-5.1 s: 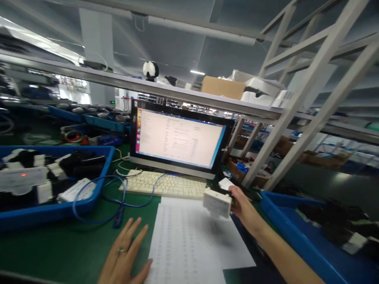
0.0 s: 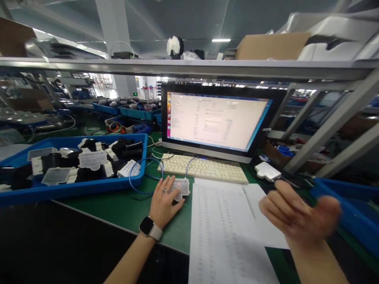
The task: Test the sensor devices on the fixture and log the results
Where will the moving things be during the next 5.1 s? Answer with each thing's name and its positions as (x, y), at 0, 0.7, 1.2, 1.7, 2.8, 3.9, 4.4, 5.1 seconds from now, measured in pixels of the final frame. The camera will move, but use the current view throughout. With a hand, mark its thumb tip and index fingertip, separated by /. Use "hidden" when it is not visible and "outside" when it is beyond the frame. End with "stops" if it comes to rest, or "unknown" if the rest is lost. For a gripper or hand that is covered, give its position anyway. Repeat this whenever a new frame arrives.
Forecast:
blue cable with probe head: hidden hidden hidden hidden (162, 188) (172, 177) (172, 182) (171, 184)
black computer mouse: hidden (309, 230) (309, 230) (309, 230) (309, 230) (309, 230) (312, 223) (305, 227)
left hand: (180, 197)/(180, 192) (181, 197)/(180, 192) (181, 197)/(180, 192) (182, 198)/(180, 191) (165, 196)/(164, 186) (172, 181)/(172, 174) (172, 186)/(173, 179) (171, 186)/(174, 179)
right hand: (306, 182)/(292, 196) (276, 191)/(277, 200) (274, 191)/(276, 200) (274, 191)/(275, 200) (272, 190)/(274, 199) (279, 187)/(279, 198) (298, 218)/(298, 207) (294, 223)/(292, 213)

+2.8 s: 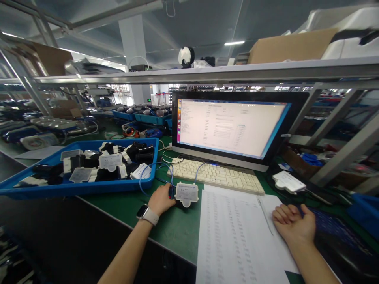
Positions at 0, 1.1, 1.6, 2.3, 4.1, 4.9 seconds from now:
blue cable with probe head: (172, 192) (181, 181) (181, 187) (180, 188) (180, 189) (166, 198)
black computer mouse: (342, 254) (342, 254) (351, 249) (341, 253) hidden hidden
left hand: (174, 200)/(174, 190) (181, 186)/(181, 179) (181, 191)/(182, 184) (180, 191)/(183, 184) (180, 191)/(182, 184) (190, 226)/(194, 212)
right hand: (295, 204)/(297, 214) (303, 202)/(303, 214) (330, 241)/(330, 228) (325, 246)/(323, 234) unknown

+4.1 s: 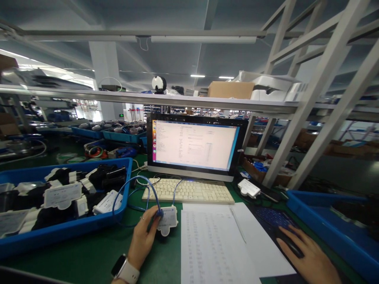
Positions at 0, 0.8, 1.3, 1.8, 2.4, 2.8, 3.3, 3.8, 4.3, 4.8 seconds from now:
blue cable with probe head: (158, 215) (142, 231) stops
white pen: (238, 226) (237, 220) (253, 225) (244, 218) (240, 218) (240, 217) (242, 219) (238, 219) stops
left hand: (158, 219)/(160, 209) (171, 261)/(175, 241) outside/(207, 280) outside/(227, 258) outside/(229, 258) outside/(229, 256) stops

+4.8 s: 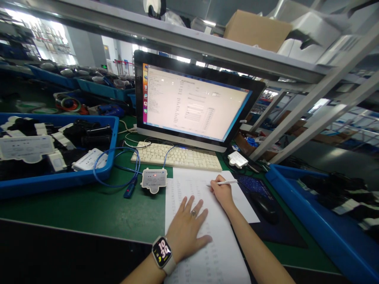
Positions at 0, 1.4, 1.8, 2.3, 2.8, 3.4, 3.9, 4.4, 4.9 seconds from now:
white pen: (223, 183) (236, 184) (242, 184) (242, 184) (242, 185) (241, 184) (241, 183) (236, 184) (229, 183)
left hand: (213, 242)/(209, 211) (203, 228)/(208, 210) (209, 242)/(209, 211) (207, 238)/(207, 210) (202, 217)/(205, 210) (199, 220)/(206, 209) (200, 221)/(207, 209) (210, 239)/(209, 210) (210, 239)/(209, 211)
right hand: (213, 182)/(216, 187) (220, 177)/(225, 185) (229, 176)/(233, 182) (229, 176)/(234, 182) (228, 176)/(232, 182) (227, 176)/(233, 182) (228, 176)/(233, 182) (222, 181)/(226, 186) (218, 182)/(221, 187)

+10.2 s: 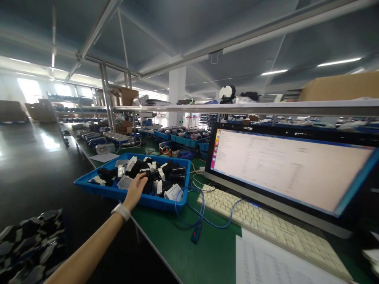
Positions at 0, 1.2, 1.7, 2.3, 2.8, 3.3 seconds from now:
white and black sensor device: hidden hidden hidden (241, 235) (225, 251) (223, 241)

